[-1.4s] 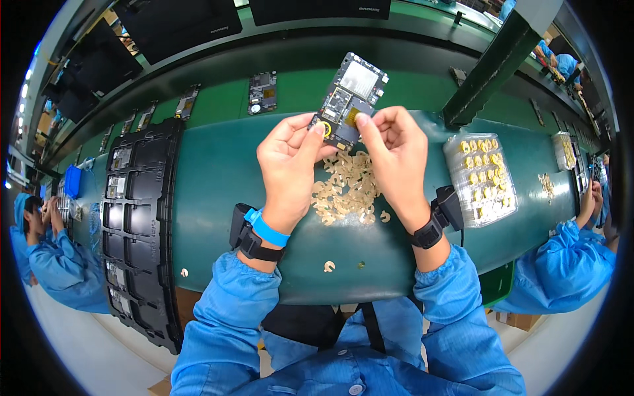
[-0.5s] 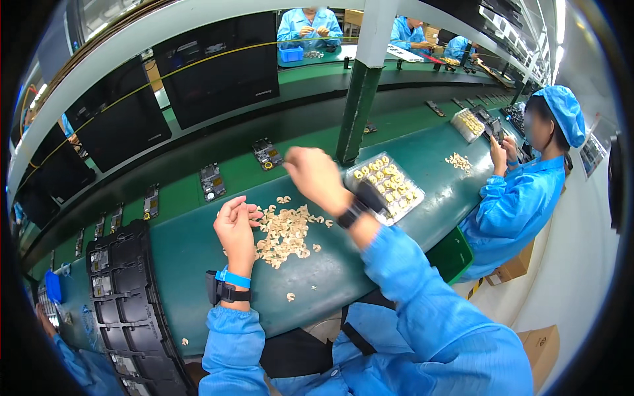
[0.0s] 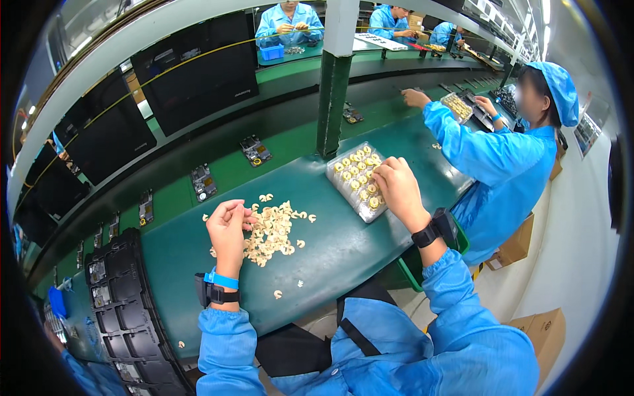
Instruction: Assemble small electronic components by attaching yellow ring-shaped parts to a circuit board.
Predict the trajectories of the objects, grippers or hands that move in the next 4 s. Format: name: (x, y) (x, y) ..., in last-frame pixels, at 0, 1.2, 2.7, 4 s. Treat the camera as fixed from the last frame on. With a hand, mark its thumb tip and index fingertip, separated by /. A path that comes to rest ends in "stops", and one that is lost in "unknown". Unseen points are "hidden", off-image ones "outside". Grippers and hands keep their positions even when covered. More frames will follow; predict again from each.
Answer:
yellow ring part: hidden (242, 203) (241, 201) (275, 206)
left hand: (239, 207)/(243, 205) (239, 207)/(239, 201) (236, 207)/(245, 210) (148, 370)/(142, 361)
right hand: (378, 181)/(379, 177) (251, 207)/(251, 207) (252, 205)/(253, 199) (282, 204)/(287, 205)

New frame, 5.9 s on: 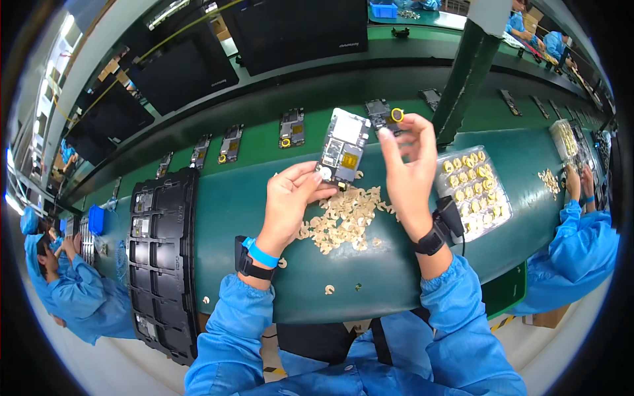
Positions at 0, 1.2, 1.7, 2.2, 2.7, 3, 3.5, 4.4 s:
circuit board with silver shield: (343, 147) (340, 152) (339, 150) (342, 150) (337, 149) (339, 153) (332, 152) (339, 122)
yellow ring part: (397, 115) (319, 178) (318, 177) (321, 175) (315, 172) (316, 178) (313, 178) (331, 138)
right hand: (388, 134)/(400, 123) (339, 178)/(342, 182) (340, 175)/(343, 178) (340, 179)/(344, 183) (337, 175)/(341, 178) (342, 176)/(342, 171) (340, 178)/(334, 170) (354, 123)/(360, 131)

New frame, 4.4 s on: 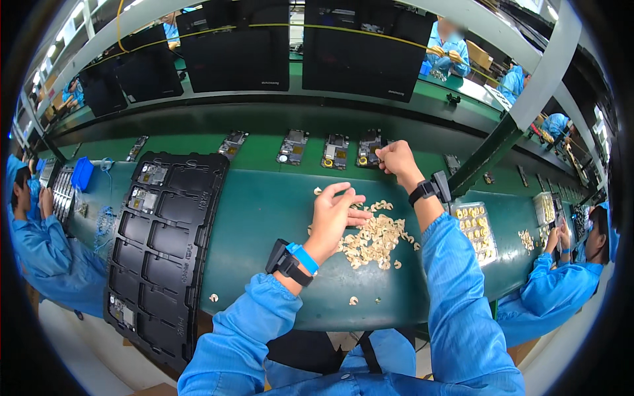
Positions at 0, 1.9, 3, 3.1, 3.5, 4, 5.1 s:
circuit board with silver shield: (369, 148) (448, 152) stops
circuit board with silver shield: (291, 147) (339, 154) (357, 162) (364, 170) (384, 172) (374, 167) (365, 169)
yellow ring part: (363, 160) (420, 159) stops
yellow ring part: hidden hidden (456, 249) (443, 237) (358, 190) (358, 194) (346, 180)
left hand: (351, 191)/(349, 188) (321, 175)/(321, 168) (332, 178)/(337, 174) (339, 185)/(344, 183) (350, 192)/(359, 195) (352, 196)/(355, 196) (341, 182)/(346, 182)
right hand: (376, 153)/(379, 161) (445, 237)/(447, 232) (453, 256)/(459, 253) (442, 245)/(448, 241) (366, 211)/(366, 200) (368, 202)/(368, 195) (371, 207)/(380, 208)

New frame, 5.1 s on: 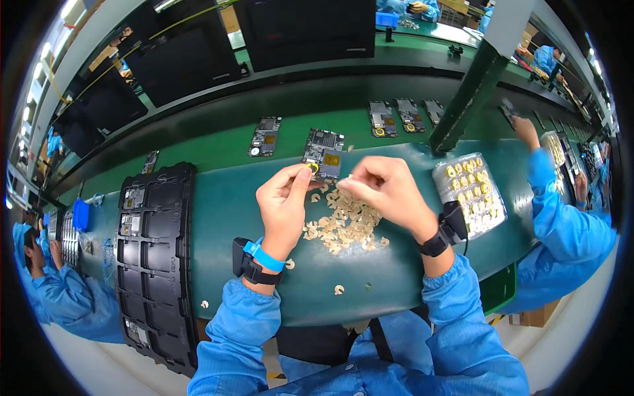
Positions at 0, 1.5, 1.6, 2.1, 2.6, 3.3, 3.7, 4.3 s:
circuit board with silver shield: (323, 154) (336, 158) (337, 154) (337, 151) (335, 149) (333, 151) (331, 152) (296, 175)
yellow ring part: (312, 167) (334, 172) (333, 172) (323, 176) (321, 174) (320, 177) (319, 179) (279, 209)
left hand: (305, 172)/(314, 169) (323, 183)/(324, 164) (320, 181)/(320, 159) (318, 175)/(323, 157) (319, 174)/(323, 157) (320, 174)/(323, 156) (321, 174)/(322, 157) (326, 177)/(326, 164)
right hand: (345, 192)/(357, 190) (341, 180)/(342, 178) (343, 177)/(342, 175) (335, 177)/(337, 177) (335, 177)/(339, 176) (334, 176)/(338, 175) (335, 177)/(337, 172) (356, 170)/(362, 177)

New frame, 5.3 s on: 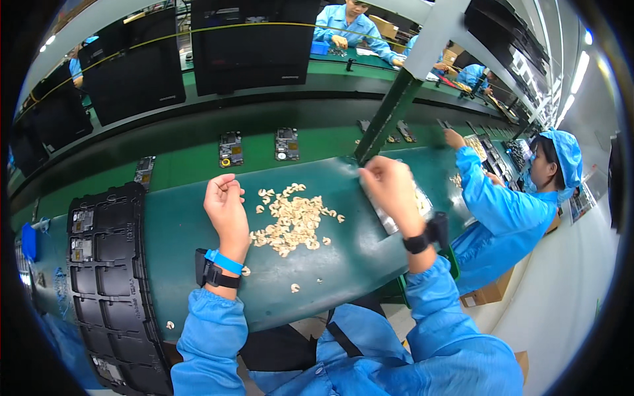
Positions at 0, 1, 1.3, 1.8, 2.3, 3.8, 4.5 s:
circuit board with silver shield: (145, 171) (145, 171) (145, 171) (145, 171) (145, 171) (195, 157) (229, 132)
yellow ring part: hidden (279, 187) (271, 184) (281, 180) (272, 179) (292, 163) (299, 156)
left hand: (233, 185)/(232, 179) (281, 194)/(280, 185) (271, 189)/(270, 182) (277, 188)/(282, 181) (267, 181)/(271, 180) (180, 171)/(170, 170) (210, 152)/(207, 147)
right hand: (354, 179)/(360, 179) (286, 192)/(283, 196) (278, 191)/(276, 193) (282, 190)/(283, 189) (287, 188)/(294, 188) (293, 169)/(294, 172) (297, 169)/(303, 159)

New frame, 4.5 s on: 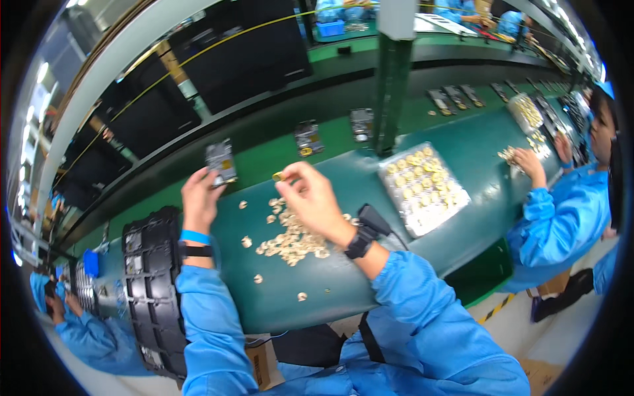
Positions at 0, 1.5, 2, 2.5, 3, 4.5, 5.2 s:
circuit board with silver shield: (221, 163) (249, 192) (246, 189) (246, 190) (242, 187) (239, 158) (215, 173)
yellow ring part: (278, 177) (264, 200) (262, 199) (260, 198) (252, 198) (262, 167) (245, 180)
left hand: (215, 180)/(214, 175) (255, 200)/(268, 193) (259, 203)/(267, 194) (255, 201)/(265, 193) (247, 199)/(255, 191) (259, 201)/(262, 193) (240, 194)/(247, 184)
right hand: (278, 191)/(284, 178) (269, 201)/(273, 198) (267, 202)/(273, 199) (266, 201)/(270, 198) (275, 183)/(284, 169) (276, 150)/(280, 137) (262, 161)/(267, 149)

